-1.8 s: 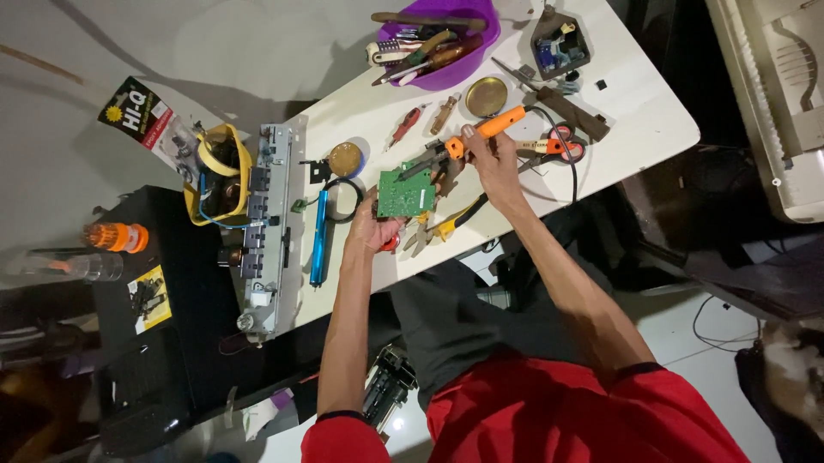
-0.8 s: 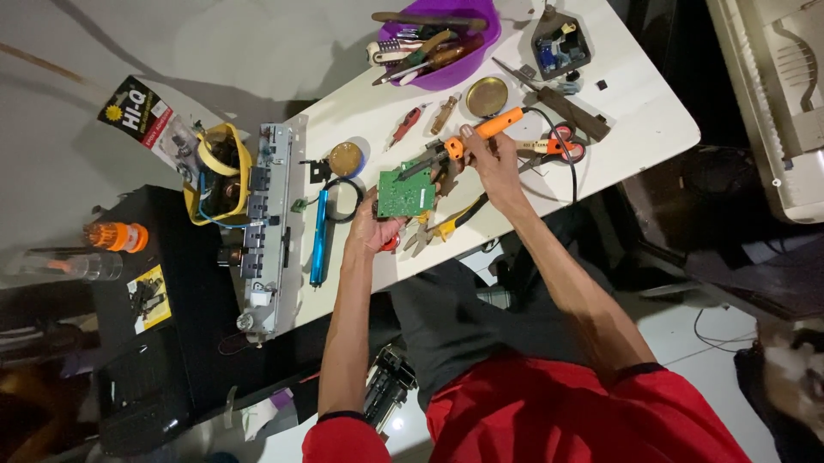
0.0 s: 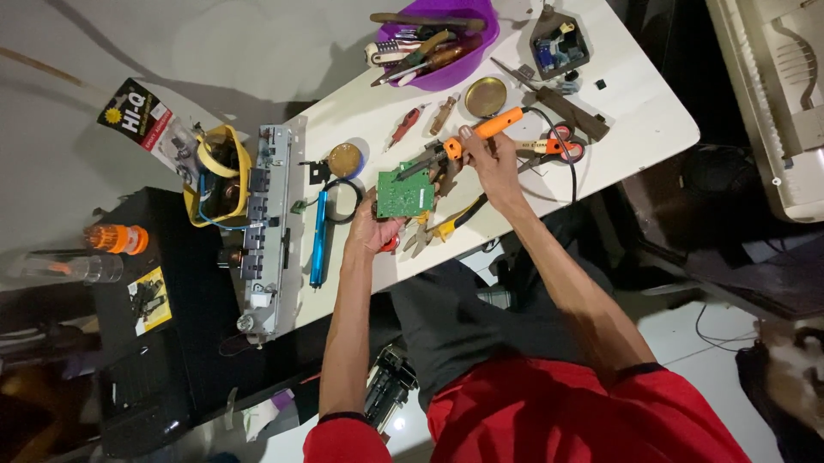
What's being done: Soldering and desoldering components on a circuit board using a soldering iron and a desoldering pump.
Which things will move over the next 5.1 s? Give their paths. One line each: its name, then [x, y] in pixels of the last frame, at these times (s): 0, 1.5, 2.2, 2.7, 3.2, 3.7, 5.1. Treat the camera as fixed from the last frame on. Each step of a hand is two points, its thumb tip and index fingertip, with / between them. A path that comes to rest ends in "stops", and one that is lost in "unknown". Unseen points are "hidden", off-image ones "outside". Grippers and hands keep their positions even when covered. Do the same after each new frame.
orange soldering iron: [469, 139] [469, 146] [440, 241] [434, 244] [429, 246] [433, 242] [444, 243]
right hand: [468, 128]/[467, 140] [463, 136]/[465, 149] [427, 238]/[424, 222] [423, 243]/[418, 232] [424, 235]/[414, 227] [424, 242]/[423, 230] [432, 246]/[433, 229]

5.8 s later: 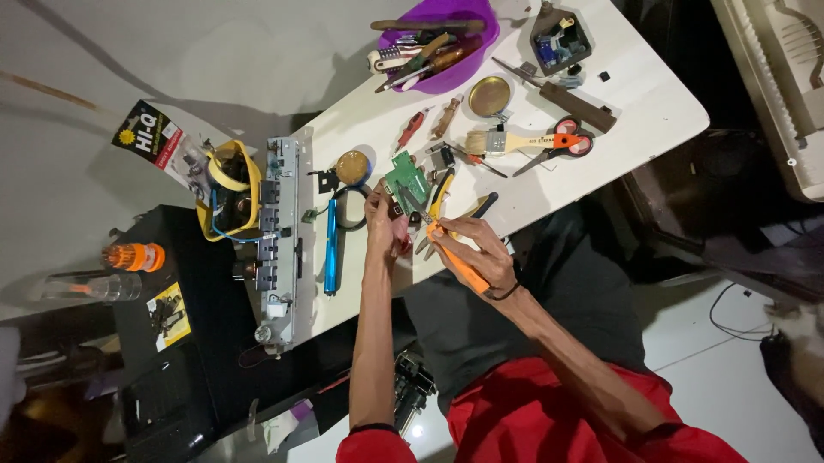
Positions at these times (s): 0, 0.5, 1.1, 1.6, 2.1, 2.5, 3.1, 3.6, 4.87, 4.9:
right hand: [430, 229]/[439, 213] [430, 246]/[432, 232] [440, 240]/[438, 225] [444, 240]/[441, 227] [439, 232]/[438, 220] [436, 234]/[429, 224] [446, 229]/[444, 220] [433, 246]/[429, 234] stops

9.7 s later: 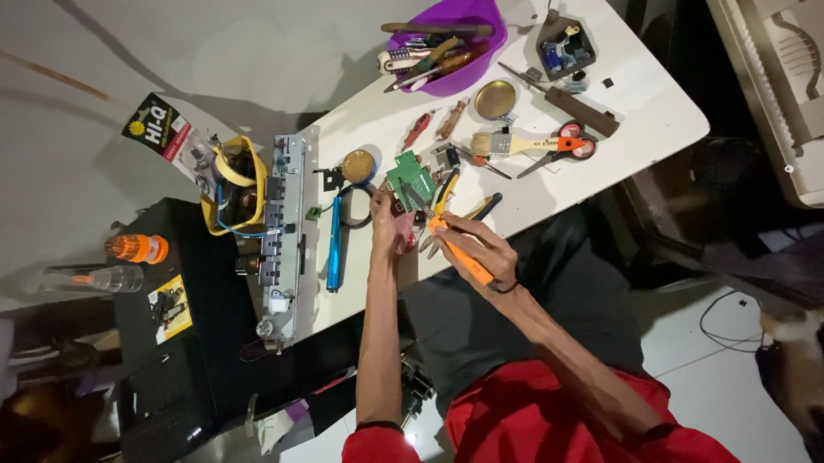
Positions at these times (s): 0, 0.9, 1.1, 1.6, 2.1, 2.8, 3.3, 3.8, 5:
left hand: [389, 187]/[393, 175] [384, 195]/[390, 186] stops
right hand: [439, 239]/[435, 227] [441, 233]/[440, 219] [441, 232]/[439, 220] [438, 241]/[433, 230] [443, 234]/[444, 221] [446, 233]/[444, 223] [442, 230]/[444, 216] stops

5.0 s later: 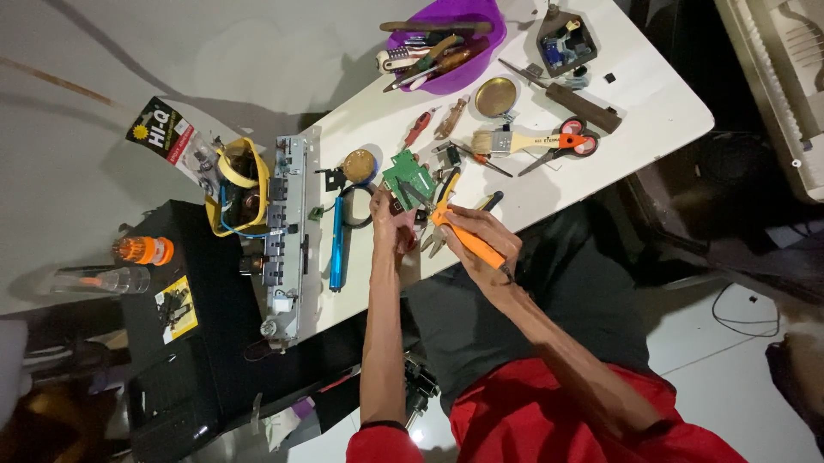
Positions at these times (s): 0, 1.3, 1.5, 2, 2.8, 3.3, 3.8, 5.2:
left hand: [390, 191]/[393, 184] [387, 181]/[390, 180] [388, 178]/[393, 174] [389, 185]/[393, 182] [392, 182]/[396, 178] [387, 181]/[386, 179] [387, 183]/[387, 183] [364, 170]/[389, 165]
right hand: [440, 229]/[446, 211] [439, 232]/[438, 219] [436, 233]/[435, 220] [434, 230]/[433, 219] [447, 212]/[448, 202] [439, 225]/[441, 216] [440, 228]/[441, 216] [434, 232]/[432, 221]

